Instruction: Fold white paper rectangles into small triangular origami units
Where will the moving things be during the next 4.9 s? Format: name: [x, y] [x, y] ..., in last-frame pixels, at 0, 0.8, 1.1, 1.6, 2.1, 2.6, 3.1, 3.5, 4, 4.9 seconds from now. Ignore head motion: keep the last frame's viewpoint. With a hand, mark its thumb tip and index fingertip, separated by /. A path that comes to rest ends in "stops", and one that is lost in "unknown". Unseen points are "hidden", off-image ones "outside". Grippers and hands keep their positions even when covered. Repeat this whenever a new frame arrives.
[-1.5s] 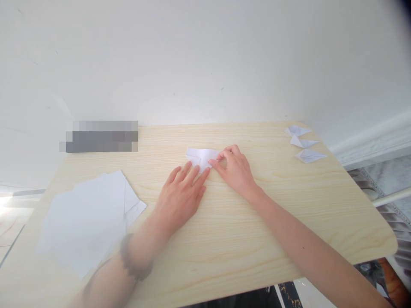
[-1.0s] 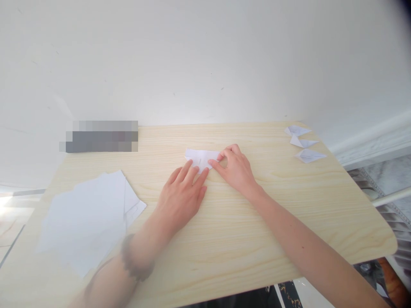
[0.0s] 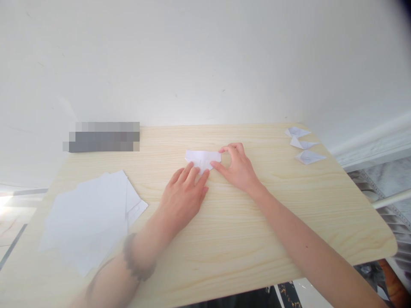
partly folded white paper: [203, 162] [202, 161] [202, 162] [202, 162] [202, 162] [203, 162] [203, 163] [202, 162] [204, 169] [204, 173]
left hand: [204, 186]/[209, 173] [206, 189]/[206, 178] [205, 189]/[207, 179] [203, 189]/[206, 179] [204, 189]/[206, 181] [204, 188]/[208, 179] [205, 189]/[208, 180] [205, 188]/[209, 180] [198, 177]/[198, 160] [198, 176]/[201, 163]
right hand: [215, 162]/[220, 152] [218, 162]/[219, 152] [212, 170]/[217, 153] [212, 170]/[217, 150] [215, 167]/[217, 149] [210, 170]/[215, 148] [217, 167]/[216, 146] [216, 163]/[214, 149] [210, 178]/[211, 160] [214, 175]/[206, 170]

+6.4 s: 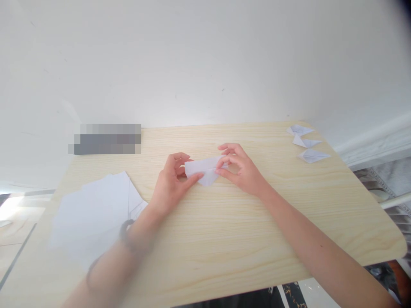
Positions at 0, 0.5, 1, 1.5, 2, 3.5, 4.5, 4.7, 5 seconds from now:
left hand: [202, 175]/[190, 160] [203, 172]/[199, 175] [198, 165]/[198, 171] [203, 175]/[201, 175] [196, 178]/[199, 171] [198, 173]/[198, 173] [192, 176]/[198, 173] [193, 176]/[196, 173] [196, 177]/[199, 173]
right hand: [218, 171]/[219, 171] [215, 165]/[218, 153] [216, 166]/[214, 152] [209, 175]/[211, 171] [219, 170]/[219, 166] [224, 170]/[218, 173] [220, 172]/[218, 173] [222, 166]/[220, 170] [219, 168]/[216, 170]

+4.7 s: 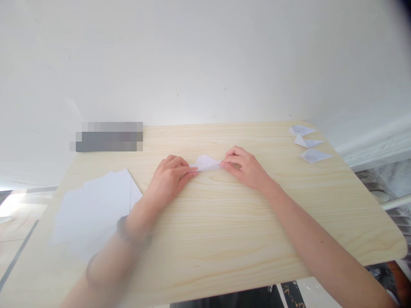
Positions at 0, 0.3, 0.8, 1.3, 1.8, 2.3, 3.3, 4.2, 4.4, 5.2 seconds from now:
partly folded white paper: [206, 163] [206, 166] [206, 165] [206, 165] [206, 164] [206, 164] [205, 165] [204, 165] [205, 167] [206, 174]
left hand: [195, 174]/[198, 172] [197, 175]/[200, 171] [196, 174]/[201, 171] [196, 170]/[198, 165] [196, 170]/[197, 168] [192, 171]/[204, 169] [184, 178]/[200, 177] [187, 179]/[200, 178] [197, 179]/[201, 170] [200, 177]/[204, 175]
right hand: [224, 165]/[221, 169] [221, 167]/[218, 169] [223, 168]/[221, 173] [222, 163]/[215, 160] [221, 162]/[214, 161] [221, 163]/[218, 159] [218, 164]/[217, 156] [226, 163]/[221, 143] [214, 173]/[210, 164] [210, 176]/[205, 175]

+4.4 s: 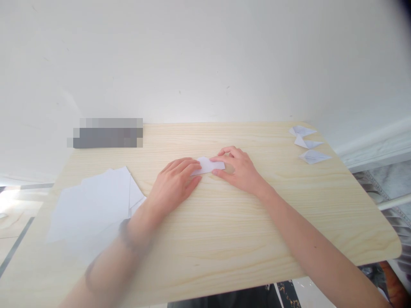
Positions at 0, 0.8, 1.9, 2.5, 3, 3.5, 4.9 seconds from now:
partly folded white paper: [205, 166] [206, 172] [207, 176] [206, 176] [209, 166] [202, 170] [206, 170]
left hand: [198, 177]/[202, 169] [201, 175]/[205, 174] [203, 177]/[205, 177] [200, 172]/[200, 175] [197, 172]/[202, 169] [200, 174]/[202, 153] [196, 175]/[204, 172]
right hand: [214, 172]/[211, 162] [211, 175]/[206, 173] [214, 174]/[211, 176] [225, 168]/[220, 171] [225, 159]/[212, 158] [216, 171]/[216, 160] [219, 166]/[218, 163]

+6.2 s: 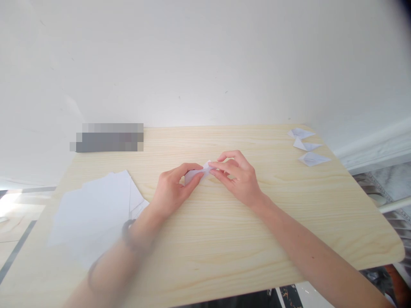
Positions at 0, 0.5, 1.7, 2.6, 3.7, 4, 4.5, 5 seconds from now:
partly folded white paper: [200, 172] [203, 170] [204, 168] [203, 163] [192, 193] [193, 191] [194, 195] [190, 198]
left hand: [202, 176]/[200, 171] [200, 180]/[204, 175] [198, 180]/[207, 176] [190, 171]/[197, 158] [203, 176]/[204, 181] [203, 177]/[204, 182] [206, 179]/[207, 183] [203, 179]/[205, 185]
right hand: [217, 173]/[208, 166] [215, 174]/[211, 175] [216, 174]/[211, 173] [221, 169]/[214, 168] [216, 180]/[208, 180] [216, 179]/[208, 178] [214, 181]/[209, 177] [216, 182]/[209, 184]

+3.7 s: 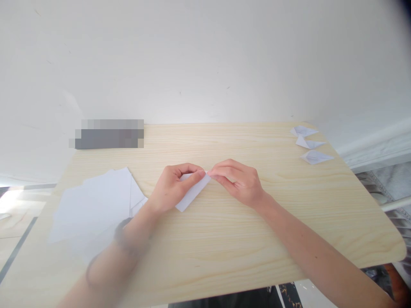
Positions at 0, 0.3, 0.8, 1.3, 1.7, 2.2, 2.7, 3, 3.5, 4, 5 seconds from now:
partly folded white paper: [193, 190] [194, 189] [195, 192] [191, 195] [191, 196] [194, 192] [195, 193] [196, 190] [209, 172] [212, 170] [211, 173]
left hand: [204, 174]/[205, 178] [204, 174]/[205, 179] [207, 176]/[208, 180] [204, 177]/[206, 183] [205, 178]/[205, 186] [209, 181]/[209, 185] [208, 180]/[207, 186] [208, 179]/[206, 184] [204, 176]/[202, 164] [202, 173]/[196, 171] [204, 176]/[201, 172]
right hand: [217, 178]/[209, 177] [217, 176]/[209, 176] [215, 179]/[210, 174] [217, 180]/[210, 182] [218, 184]/[211, 189] [213, 183]/[217, 190] [216, 181]/[218, 190] [217, 183]/[216, 190] [225, 168]/[223, 169] [220, 174]/[222, 170] [217, 176]/[216, 173]

